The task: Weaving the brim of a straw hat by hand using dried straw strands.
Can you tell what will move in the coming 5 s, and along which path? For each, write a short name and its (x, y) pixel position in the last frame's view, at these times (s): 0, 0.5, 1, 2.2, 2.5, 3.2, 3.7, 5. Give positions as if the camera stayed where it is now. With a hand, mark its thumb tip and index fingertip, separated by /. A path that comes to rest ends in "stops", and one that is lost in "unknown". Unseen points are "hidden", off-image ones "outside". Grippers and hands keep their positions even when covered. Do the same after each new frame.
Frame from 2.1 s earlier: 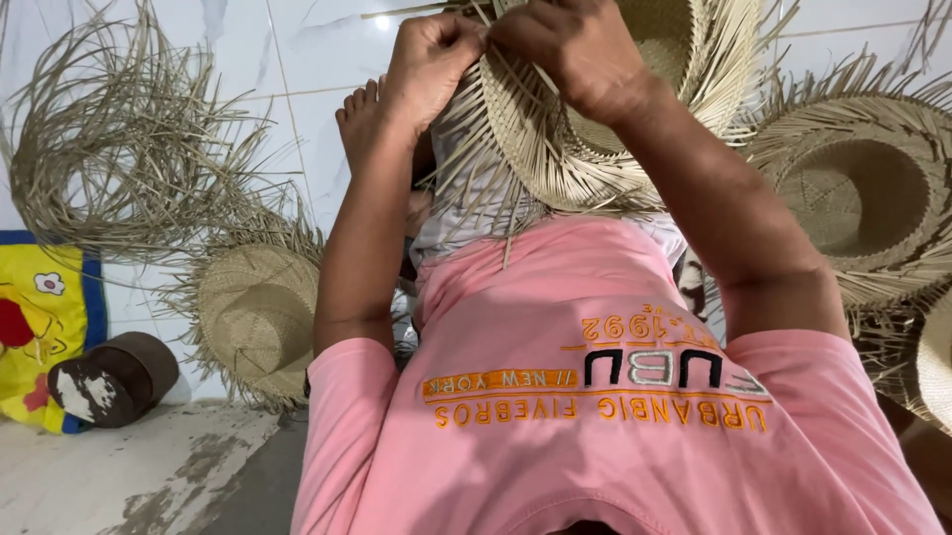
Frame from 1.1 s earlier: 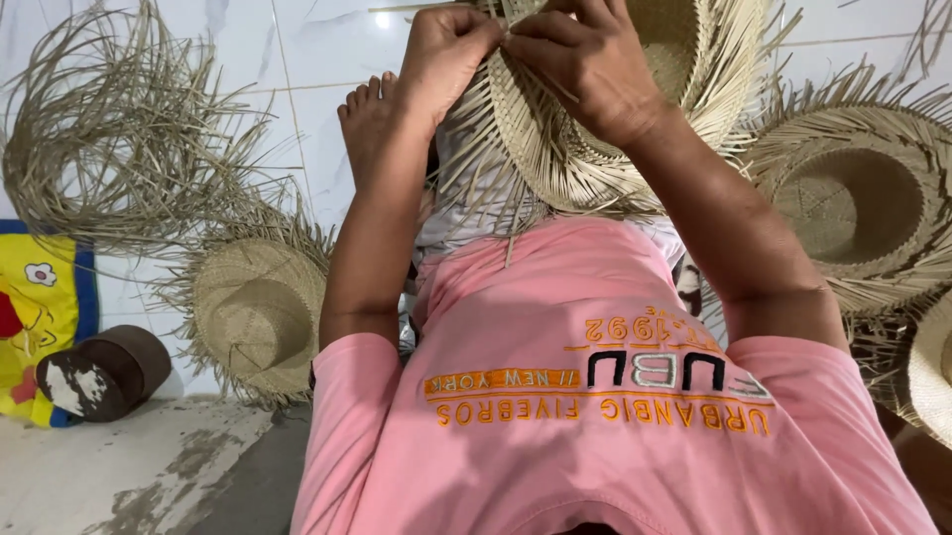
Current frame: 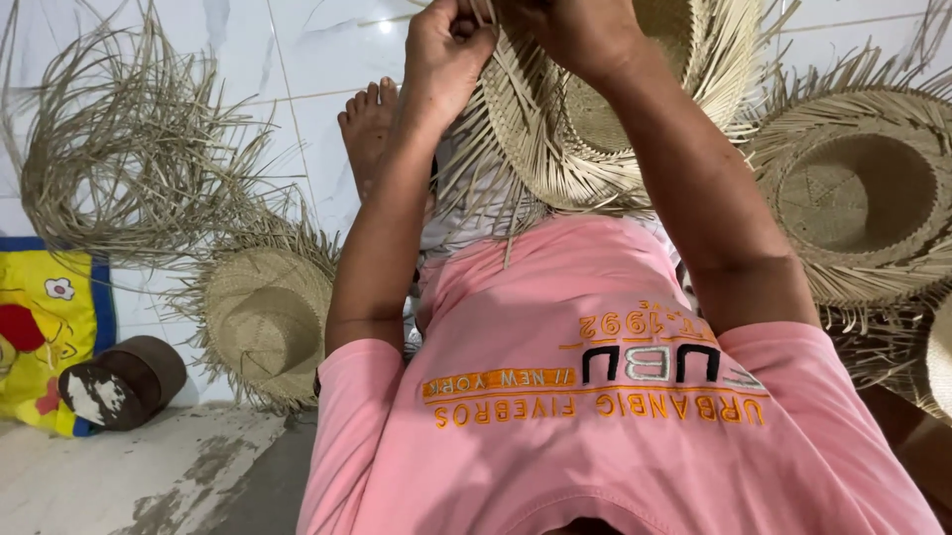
left hand: (490, 42)/(492, 23) (495, 26)/(487, 46) (502, 23)/(488, 47) (503, 39)/(499, 28) (492, 29)/(483, 45) (458, 43)/(461, 25) (484, 26)/(474, 29) (413, 63)/(405, 73)
right hand: (510, 1)/(521, 11) (535, 77)/(527, 67) (512, 77)/(514, 62) (517, 26)/(510, 16) (458, 101)/(462, 98) (465, 117)/(465, 103) (468, 117)/(460, 94) (462, 108)/(471, 103)

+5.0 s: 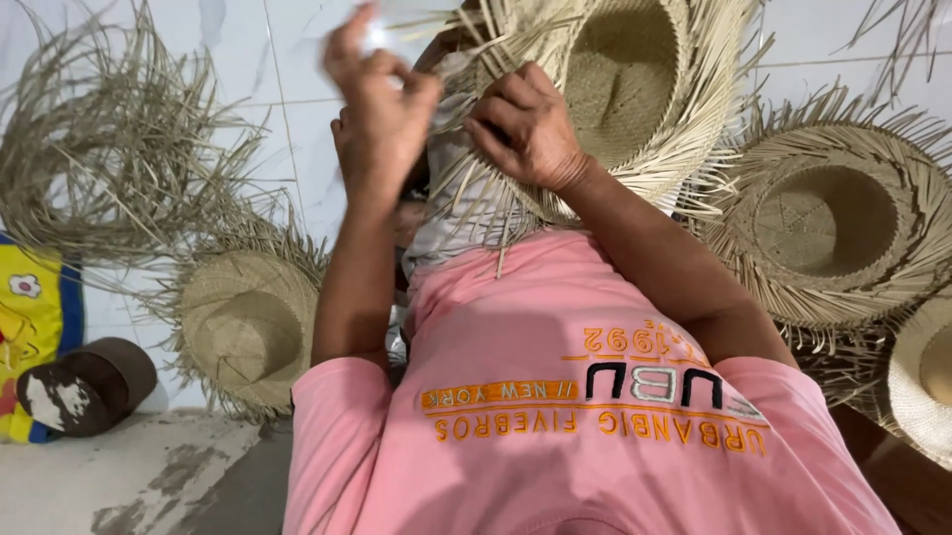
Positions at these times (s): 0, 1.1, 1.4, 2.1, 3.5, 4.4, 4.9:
left hand: (415, 78)/(408, 87) (486, 61)/(477, 66) (422, 93)/(416, 89) (498, 48)/(487, 51) (484, 53)/(482, 49) (473, 61)/(481, 70) (480, 62)/(485, 73)
right hand: (465, 125)/(473, 121) (469, 128)/(476, 125) (471, 124)/(477, 119) (471, 129)/(474, 118) (470, 129)/(476, 126) (497, 69)/(511, 78) (518, 61)/(517, 58)

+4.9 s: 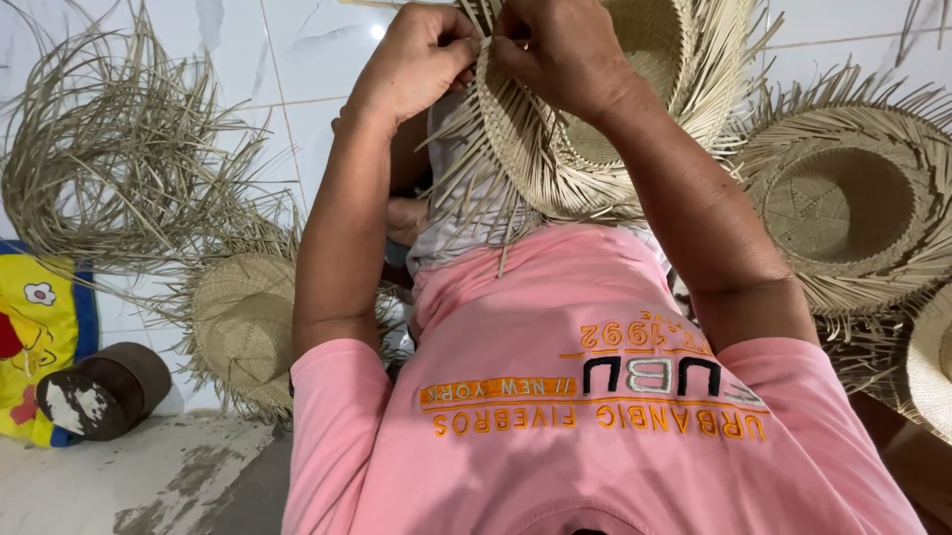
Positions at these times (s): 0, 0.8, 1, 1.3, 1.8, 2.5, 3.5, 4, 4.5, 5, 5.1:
left hand: (473, 48)/(479, 60) (476, 58)/(476, 59) (476, 51)/(479, 54) (479, 46)/(483, 43) (477, 44)/(486, 43) (477, 44)/(479, 37) (477, 43)/(486, 53) (482, 49)/(484, 48) (483, 44)/(487, 41) (491, 38)/(488, 52) (495, 39)/(493, 51)
right hand: (512, 46)/(511, 43) (563, 1)/(568, 16) (598, 11)/(604, 34) (492, 38)/(490, 36) (493, 65)/(480, 64) (474, 14)/(476, 12) outside/(486, 19) (499, 20)/(499, 28) outside (549, 42)/(553, 72) (534, 43)/(532, 61)

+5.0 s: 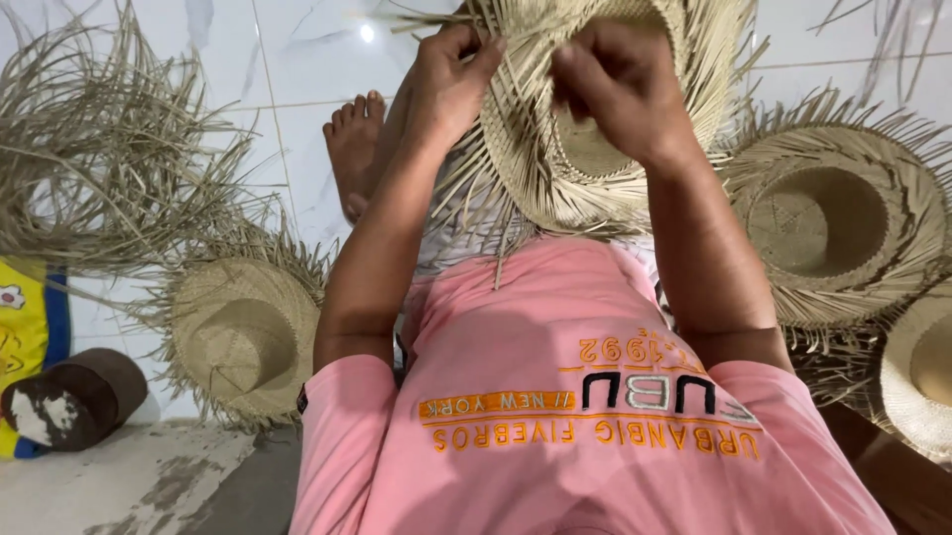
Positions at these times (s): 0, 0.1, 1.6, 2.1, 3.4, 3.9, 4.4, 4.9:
unfinished straw hat with fringed brim: (607, 95) (610, 97) (610, 95) (612, 97) (605, 92) (597, 90) (595, 84) (582, 94)
left hand: (498, 50)/(495, 64) (502, 51)/(500, 63) (498, 52)/(499, 35) (485, 47)/(495, 35) (506, 16)/(486, 28) (478, 17)/(477, 30) (460, 38)/(443, 37) (447, 108)/(424, 99)
right hand: (560, 58)/(563, 87) (543, 57)/(540, 74) (515, 54)/(503, 18) (489, 67)/(485, 73) (488, 83)/(503, 81) (489, 60)/(497, 24) (486, 80)/(492, 44) (545, 159)/(556, 165)

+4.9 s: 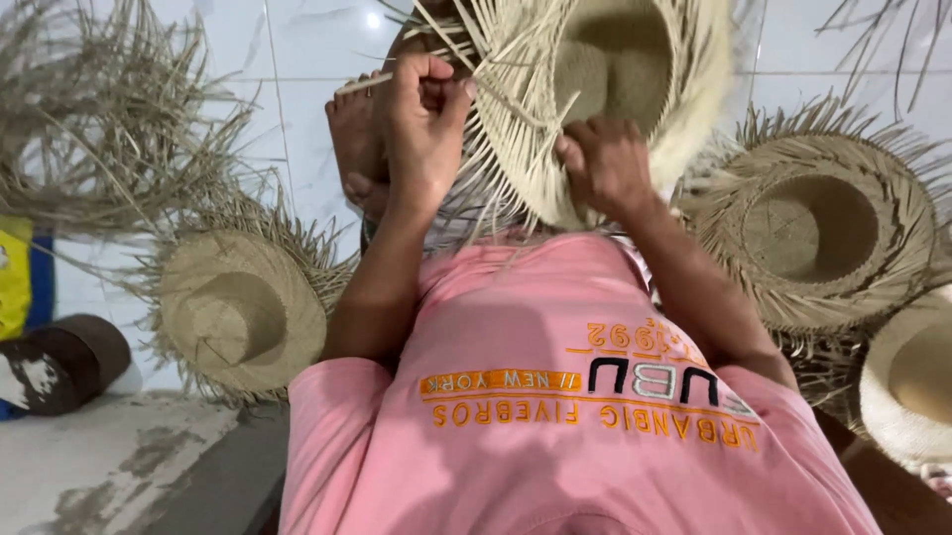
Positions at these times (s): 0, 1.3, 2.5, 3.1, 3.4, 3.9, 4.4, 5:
unfinished straw hat with fringed brim: (604, 86) (613, 94) (614, 92) (612, 85) (616, 87) stops
left hand: (472, 88)/(451, 75) (465, 83)/(468, 85) (496, 64)/(485, 63) (443, 103)/(440, 99) (299, 142)/(299, 135) (500, 53)/(498, 52) (498, 67)/(489, 70) (323, 148)/(321, 145)
right hand: (563, 147)/(568, 158) (487, 143)/(488, 131) (503, 91)/(505, 51) (509, 93)/(509, 57) (514, 92)/(515, 51) (519, 92)/(526, 47) stops

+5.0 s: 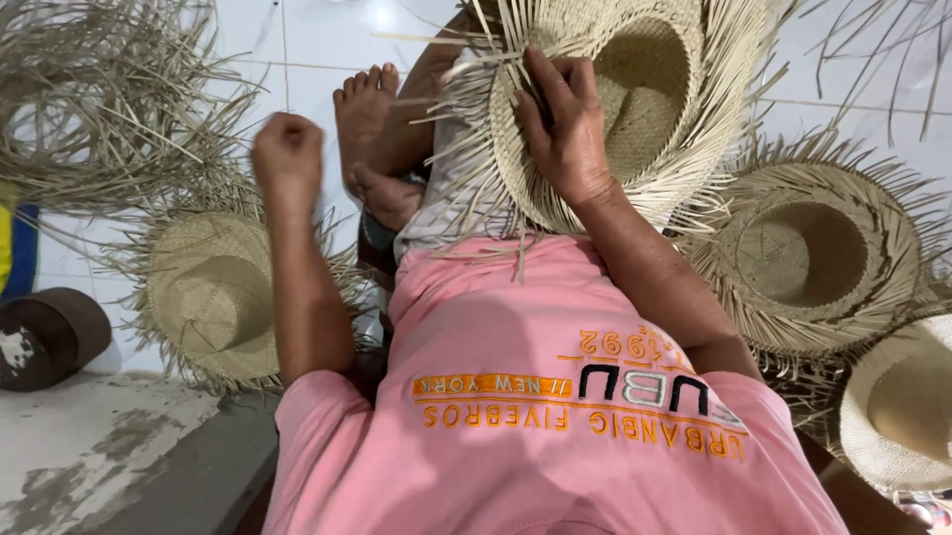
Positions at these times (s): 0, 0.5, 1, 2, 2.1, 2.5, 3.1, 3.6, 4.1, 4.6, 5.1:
left hand: (318, 134)/(316, 130) (492, 53)/(477, 52) (489, 65)/(493, 65) (504, 68)/(514, 75) (503, 74)/(514, 75) (502, 74)/(504, 77) (501, 72)/(511, 72) (502, 69)/(517, 60) (500, 69)/(505, 75) (508, 70)/(515, 65) (515, 59)/(516, 73)
right hand: (520, 94)/(529, 48) (522, 92)/(533, 45) (529, 87)/(527, 56) (536, 66)/(540, 62) (535, 67)/(536, 63) (566, 48)/(560, 55) (530, 76)/(525, 58) (521, 71)/(523, 72) (518, 39)/(519, 26) (532, 58)/(532, 44) (531, 56)/(531, 57)

